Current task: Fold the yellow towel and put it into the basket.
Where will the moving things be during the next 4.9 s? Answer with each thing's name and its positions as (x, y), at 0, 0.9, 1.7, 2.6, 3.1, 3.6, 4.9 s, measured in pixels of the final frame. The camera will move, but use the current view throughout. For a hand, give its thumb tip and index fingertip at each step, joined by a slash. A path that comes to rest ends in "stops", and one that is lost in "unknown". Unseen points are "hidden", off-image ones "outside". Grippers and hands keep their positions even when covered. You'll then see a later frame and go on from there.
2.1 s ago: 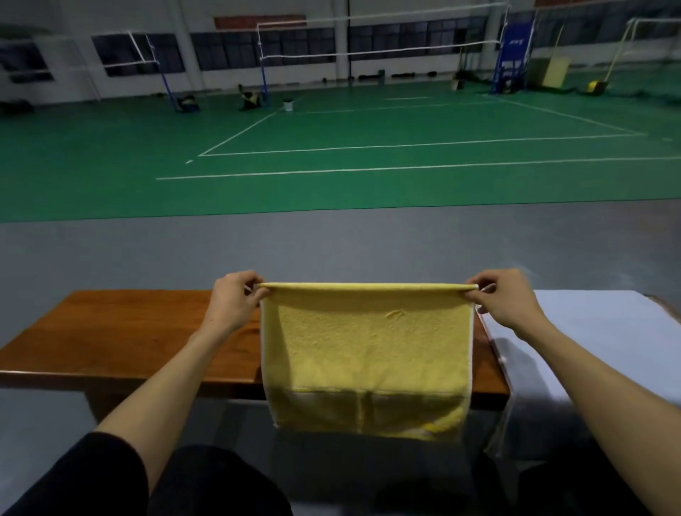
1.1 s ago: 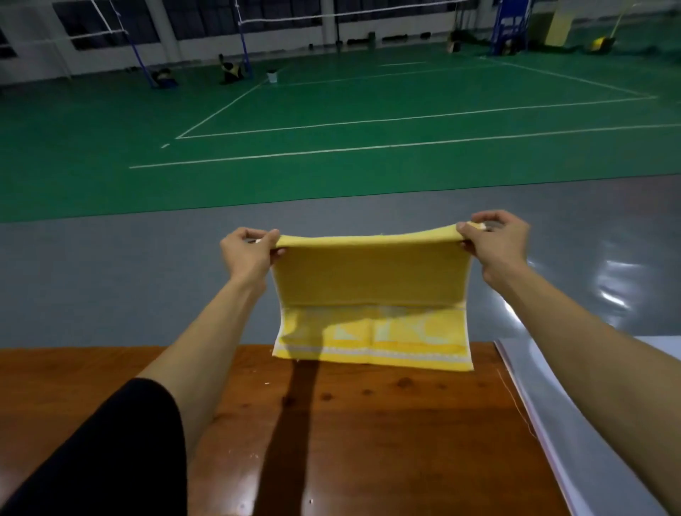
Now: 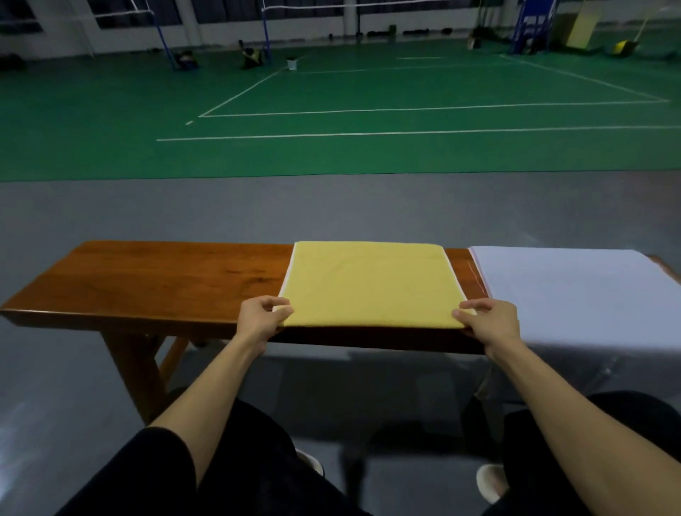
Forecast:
yellow towel: (370, 285) (372, 293) (370, 299) (378, 235) (371, 285) stops
left hand: (292, 309)/(290, 301) (286, 299)/(283, 289) (288, 292)/(300, 276) (287, 246)/(294, 232) (290, 280)/(282, 270) (300, 266)/(295, 253) (360, 272)/(356, 250)
right hand: (451, 312)/(459, 307) (460, 304)/(469, 291) (443, 291)/(440, 276) (455, 247)/(461, 227) (449, 278)/(459, 263) (435, 270)/(435, 258) (382, 270)/(395, 245)

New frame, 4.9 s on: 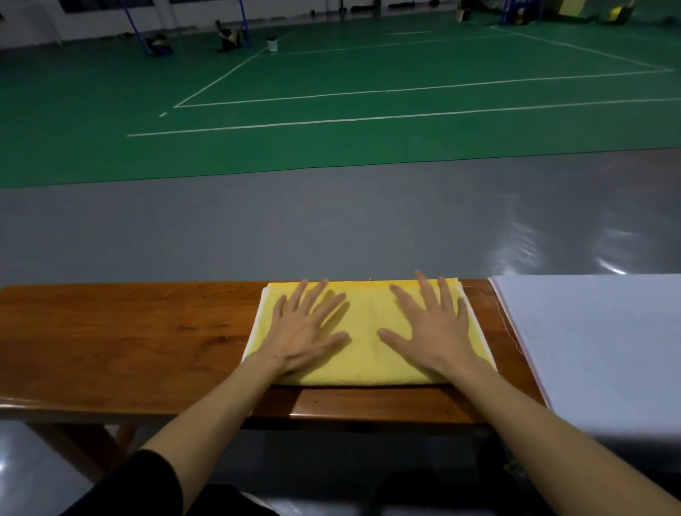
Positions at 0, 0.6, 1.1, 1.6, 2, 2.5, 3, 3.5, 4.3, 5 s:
yellow towel: (366, 332) (366, 332) (385, 341) (385, 342) (359, 348) (308, 328) (355, 321) (367, 342) stops
left hand: (349, 332)/(343, 294) (377, 329)/(366, 307) (452, 288)/(463, 286) (452, 277)/(458, 277) (410, 264)/(403, 270) (265, 299)/(269, 284) (310, 342)/(319, 319) (321, 368)/(330, 343) (366, 353)/(359, 301) (336, 298)/(334, 284)
right hand: (379, 328)/(395, 286) (460, 340)/(475, 328) (475, 355)/(494, 365) (492, 348)/(507, 347) (448, 351)/(460, 340) (256, 392)/(261, 374) (395, 334)/(395, 326) (409, 373)/(406, 339) (367, 350)/(383, 299) (403, 303)/(410, 288)

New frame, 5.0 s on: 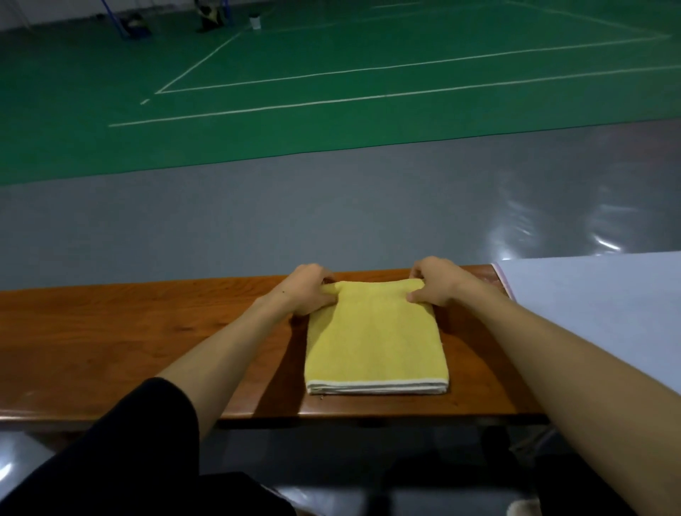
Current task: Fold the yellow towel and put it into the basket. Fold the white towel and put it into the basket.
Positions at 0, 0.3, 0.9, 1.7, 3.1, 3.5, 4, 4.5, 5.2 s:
yellow towel: (376, 335) (380, 318) (385, 355) (390, 359) outside outside outside outside outside
left hand: (337, 292)/(334, 278) (334, 278)/(332, 275) (344, 347)/(339, 332) (411, 376)/(401, 332) outside outside outside outside outside
right hand: (406, 294)/(412, 279) (417, 279)/(417, 265) (429, 357)/(427, 334) (426, 358)/(435, 324) outside outside outside outside outside

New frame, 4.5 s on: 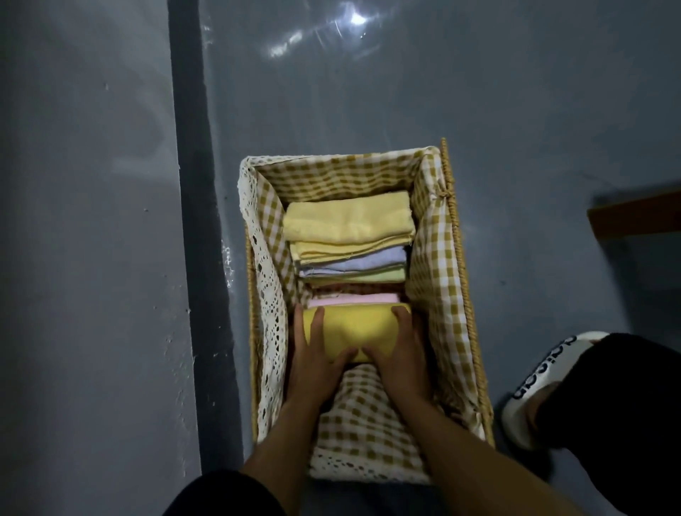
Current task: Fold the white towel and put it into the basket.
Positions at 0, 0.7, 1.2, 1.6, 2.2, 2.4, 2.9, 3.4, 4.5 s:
yellow towel: (356, 330) outside hidden hidden hidden hidden hidden hidden hidden
left hand: (353, 346)/(321, 305) outside unknown

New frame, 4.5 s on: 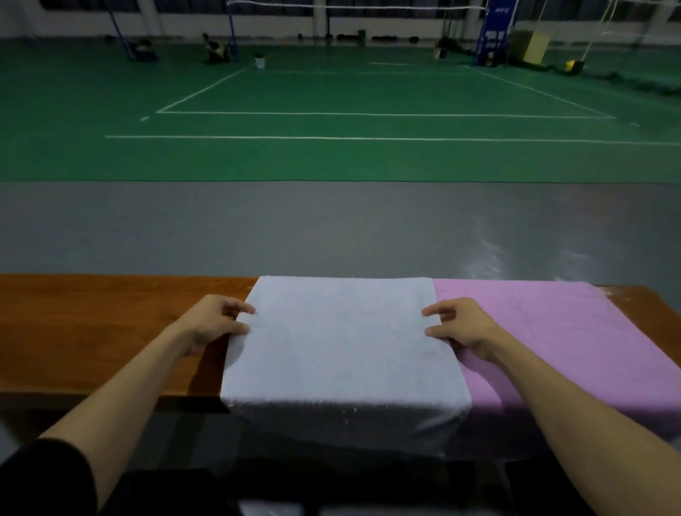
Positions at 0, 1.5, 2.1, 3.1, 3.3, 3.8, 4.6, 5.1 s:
white towel with stripes: (346, 349) (340, 255) (325, 249) (312, 387) (311, 370) (317, 352) (319, 348) (318, 346)
left hand: (249, 328)/(256, 312) (256, 199)/(258, 208) (235, 246)/(230, 238) (202, 451)/(202, 378) (203, 367)/(199, 349) (230, 301)/(228, 297) (227, 292)/(237, 284) (232, 276)/(230, 275)
right hand: (428, 336)/(423, 318) (423, 211)/(421, 205) (409, 248)/(416, 238) (418, 446)/(418, 386) (420, 361)/(427, 354) (402, 305)/(406, 297) (400, 300)/(398, 278) (403, 289)/(400, 273)

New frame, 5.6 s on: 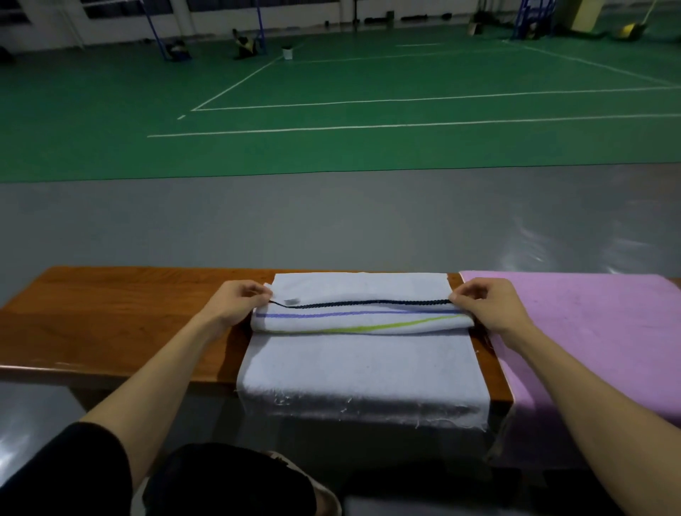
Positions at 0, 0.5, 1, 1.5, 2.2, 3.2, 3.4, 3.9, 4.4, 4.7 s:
white towel with stripes: (363, 349) (363, 345) (365, 346) (368, 349) (368, 388) (371, 349) (372, 350) (366, 343) stops
left hand: (268, 295)/(272, 295) (270, 280)/(275, 273) (276, 264)/(275, 265) (282, 276)/(278, 277) (246, 332)/(256, 332) (277, 260)/(284, 263) (285, 260)/(290, 264) (270, 314)/(269, 301) (268, 319)/(269, 297) (262, 328)/(276, 310)
right hand: (450, 296)/(454, 296) (449, 286)/(442, 274) (444, 271)/(443, 268) (443, 281)/(441, 280) (489, 328)/(504, 319) (441, 258)/(438, 259) (432, 259)/(431, 259) (446, 317)/(453, 294) (448, 321)/(453, 297) (456, 334)/(449, 317)

